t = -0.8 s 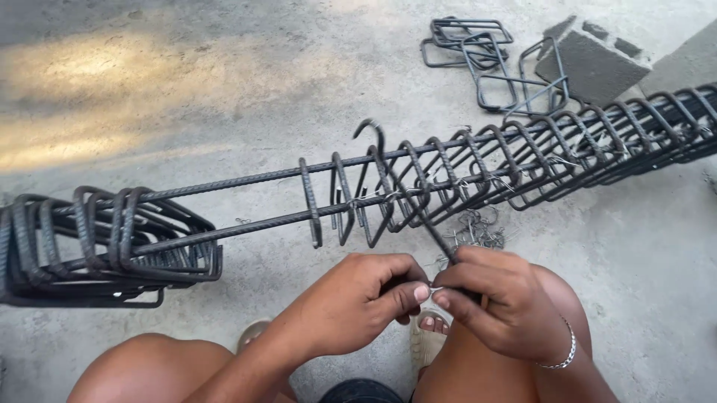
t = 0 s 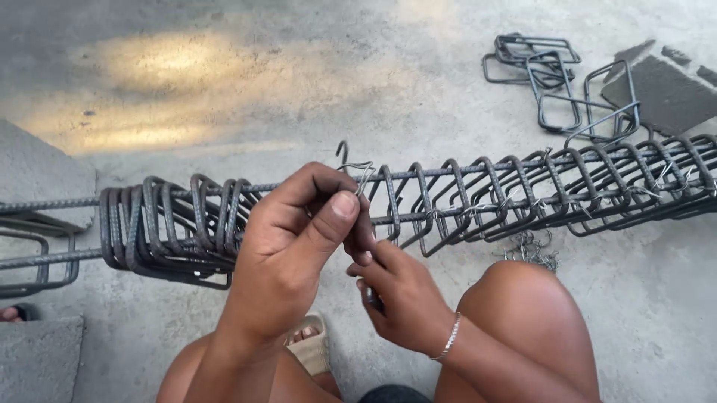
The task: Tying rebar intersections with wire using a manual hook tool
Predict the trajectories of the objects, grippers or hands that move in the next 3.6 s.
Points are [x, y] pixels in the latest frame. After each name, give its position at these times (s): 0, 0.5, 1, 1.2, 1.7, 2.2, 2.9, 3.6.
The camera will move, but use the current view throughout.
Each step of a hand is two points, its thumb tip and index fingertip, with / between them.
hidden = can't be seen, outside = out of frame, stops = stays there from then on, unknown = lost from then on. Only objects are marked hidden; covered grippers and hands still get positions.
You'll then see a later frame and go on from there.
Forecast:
metal hook tool: [350, 193] [309, 172] [302, 183] stops
bent piece of tie wire: [360, 176] [362, 186] [369, 155] [366, 168] [365, 162] [359, 158] [351, 154] [486, 265]
left hand: [350, 200]/[366, 202] [366, 201]/[376, 170] [392, 213]/[382, 150] [394, 243]/[379, 155] [384, 241]/[381, 156] [384, 247]/[379, 154] [386, 233]/[371, 147] [465, 249]/[477, 247]
right hand: [367, 286]/[351, 268] [319, 273]/[315, 244] [306, 280]/[295, 237] [313, 295]/[301, 258] [350, 304]/[334, 275] [372, 306]/[353, 276] [383, 308]/[366, 281] [487, 281]/[489, 241]

